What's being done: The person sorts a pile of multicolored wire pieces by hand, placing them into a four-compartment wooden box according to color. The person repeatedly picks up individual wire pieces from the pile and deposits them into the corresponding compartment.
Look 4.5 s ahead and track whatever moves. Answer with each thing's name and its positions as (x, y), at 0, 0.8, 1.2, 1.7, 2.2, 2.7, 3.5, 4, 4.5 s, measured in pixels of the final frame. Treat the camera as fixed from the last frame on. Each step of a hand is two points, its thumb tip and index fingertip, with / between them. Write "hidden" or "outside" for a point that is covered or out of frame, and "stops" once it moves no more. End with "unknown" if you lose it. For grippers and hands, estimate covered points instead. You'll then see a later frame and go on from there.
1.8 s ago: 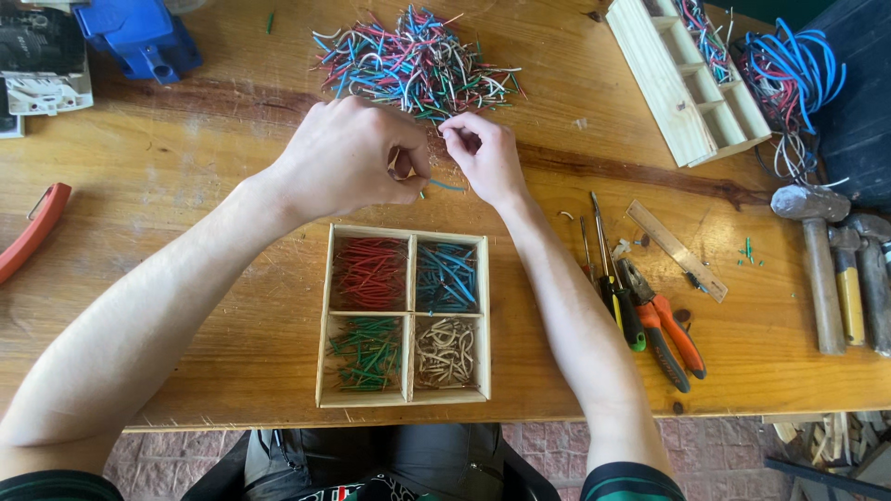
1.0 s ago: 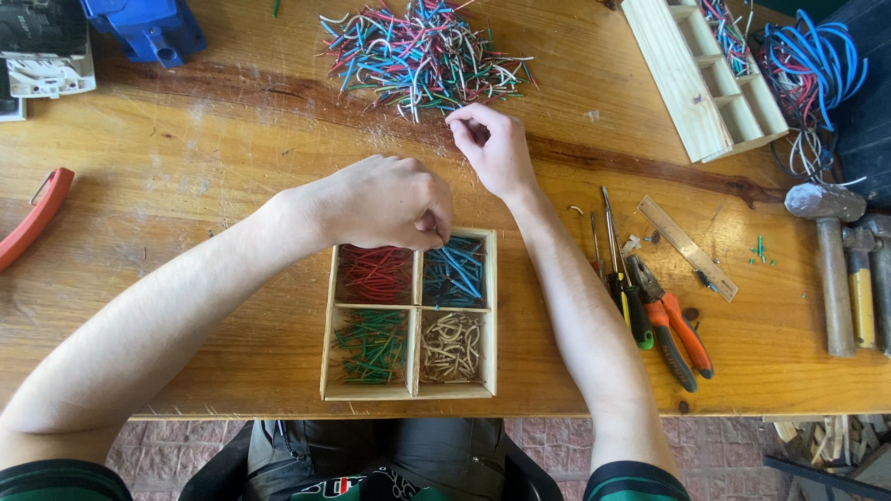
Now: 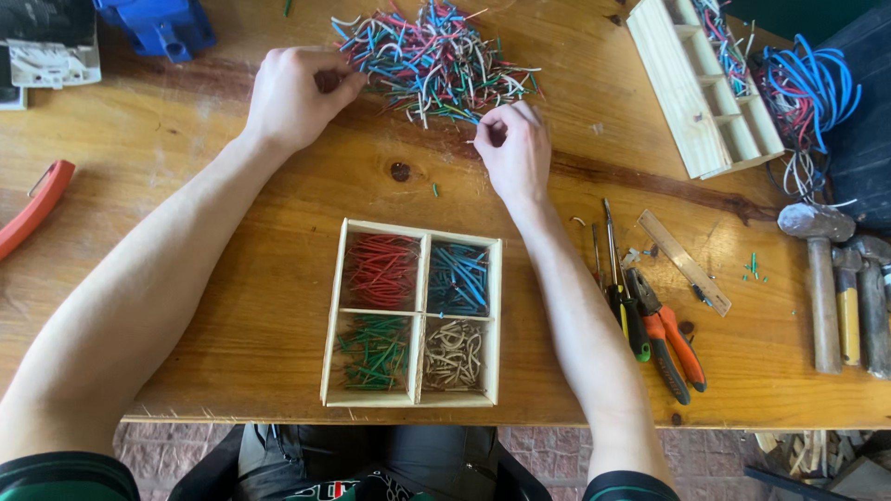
blue wire piece: (472, 118) (462, 269) hidden hidden hidden hidden hidden hidden hidden
long curved blue wire piece: hidden hidden hidden (466, 117) (476, 128) (497, 220) (468, 287) stops
right hand: (482, 127)/(483, 129) (484, 265)/(468, 253) (482, 153)/(478, 144) (495, 136)/(490, 125) (497, 142)/(501, 148) (530, 203)/(530, 204) (489, 282)/(498, 286) (484, 283)/(500, 288) (485, 276)/(498, 276)

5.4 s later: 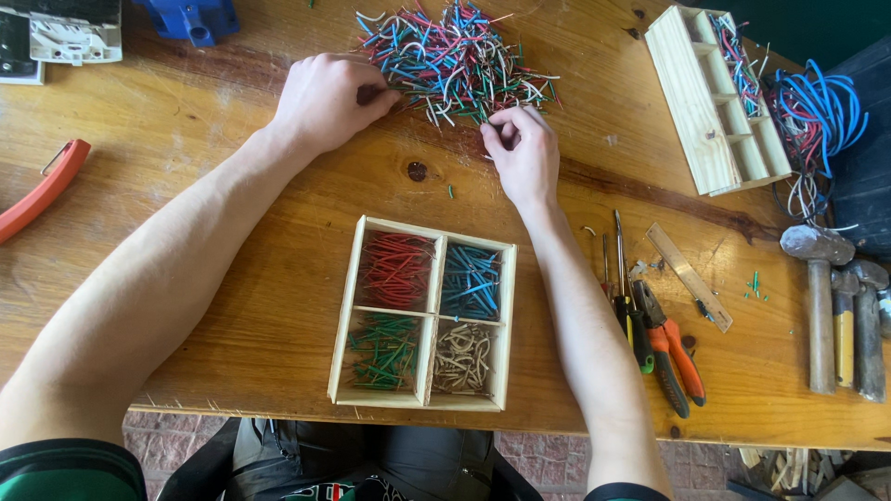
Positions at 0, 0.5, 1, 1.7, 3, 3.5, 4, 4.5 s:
right hand: (485, 127)/(489, 130) (502, 124)/(500, 128) (488, 127)/(486, 131) (493, 129)/(496, 94) (508, 128)/(494, 97) (497, 131)/(492, 100) (495, 128)/(492, 102) (495, 139)/(475, 129)

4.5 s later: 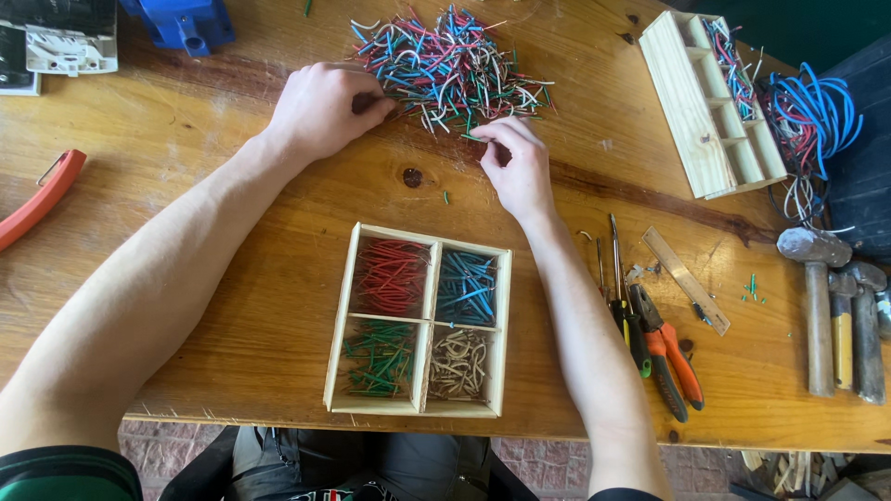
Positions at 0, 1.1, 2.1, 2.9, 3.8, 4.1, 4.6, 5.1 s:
left hand: (389, 103)/(374, 107) (372, 91)/(369, 92) (394, 122)/(383, 111) (400, 110)/(384, 113) (398, 239)/(391, 241) (410, 225)/(397, 212) (402, 96)/(361, 114) (409, 104)/(366, 117)
right hand: (491, 145)/(471, 136) (495, 143)/(473, 136) (497, 143)/(476, 133) (494, 144)/(473, 135) (490, 143)/(470, 138) (492, 141)/(471, 136) (461, 139)/(465, 137) (461, 133)/(460, 132)

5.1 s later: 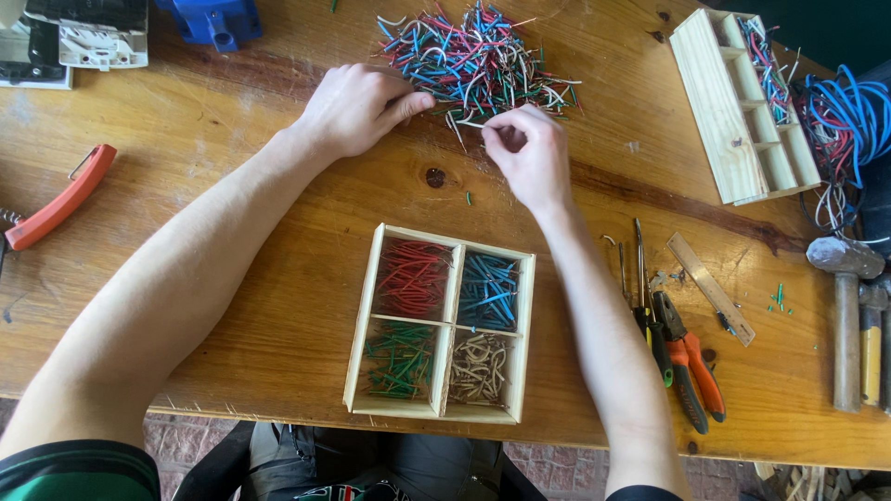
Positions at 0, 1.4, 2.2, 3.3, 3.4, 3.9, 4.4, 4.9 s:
short white wire piece: (511, 170) (511, 170) (511, 170) (498, 197) (505, 198) hidden hidden hidden
left hand: (434, 101)/(389, 113) (425, 105)/(399, 109) (427, 106)/(396, 109) (424, 114)/(407, 110) stops
right hand: (486, 131)/(484, 131) (519, 160)/(521, 149) (500, 164)/(502, 170) (508, 199)/(513, 203) (515, 206)/(520, 210) (498, 376)/(502, 369) (496, 176)/(491, 167) (483, 165)/(475, 155)

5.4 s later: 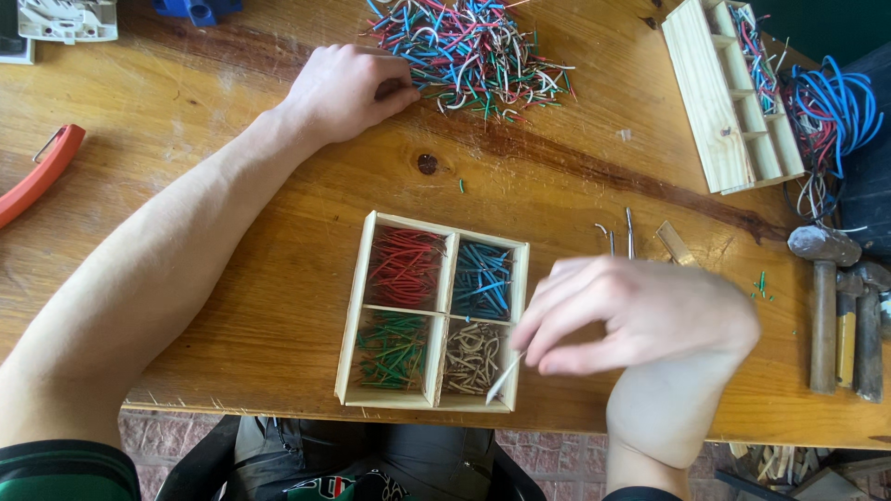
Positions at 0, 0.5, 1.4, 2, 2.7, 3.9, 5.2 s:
left hand: (414, 91)/(396, 89) (412, 90)/(394, 89) (410, 82)/(390, 82) (411, 81)/(390, 81) (402, 76)/(382, 78) stops
right hand: (541, 369)/(530, 366) (497, 150)/(492, 147) (437, 175)/(433, 169) (457, 357)/(459, 356) (500, 154)/(502, 153) (419, 318)/(417, 315) (447, 120)/(449, 125)

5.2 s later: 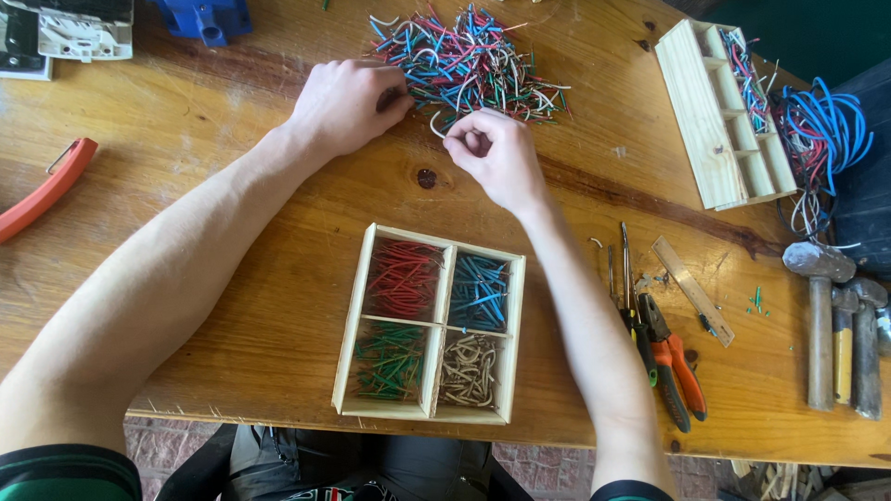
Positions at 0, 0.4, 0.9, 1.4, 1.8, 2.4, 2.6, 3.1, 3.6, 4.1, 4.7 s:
four-compartment wooden box: (433, 324) (433, 324) (433, 324) (433, 324) (437, 324) (422, 293) (422, 294) (430, 297) stops
curved white wire piece: (434, 125) (439, 241) hidden hidden hidden hidden hidden hidden hidden hidden hidden
green wire piece: hidden hidden hidden hidden hidden hidden hidden hidden hidden (497, 129) (490, 159)
left hand: (408, 99)/(390, 99) (409, 102)/(391, 100) (404, 106)/(392, 109) (405, 231)/(396, 220) (407, 229)/(379, 231) (390, 192)/(370, 194) (391, 190)/(371, 197) (388, 186)/(378, 192) (385, 189)/(372, 197) stops
right hand: (448, 141)/(450, 146) (462, 254)/(463, 252) (506, 333)/(501, 326) (518, 236)/(514, 233) (509, 227)/(502, 231) (474, 143)/(465, 131) (472, 144)/(467, 135) (470, 149)/(469, 147) (398, 317)/(389, 317) (511, 141)/(517, 132) (505, 181)/(503, 176)

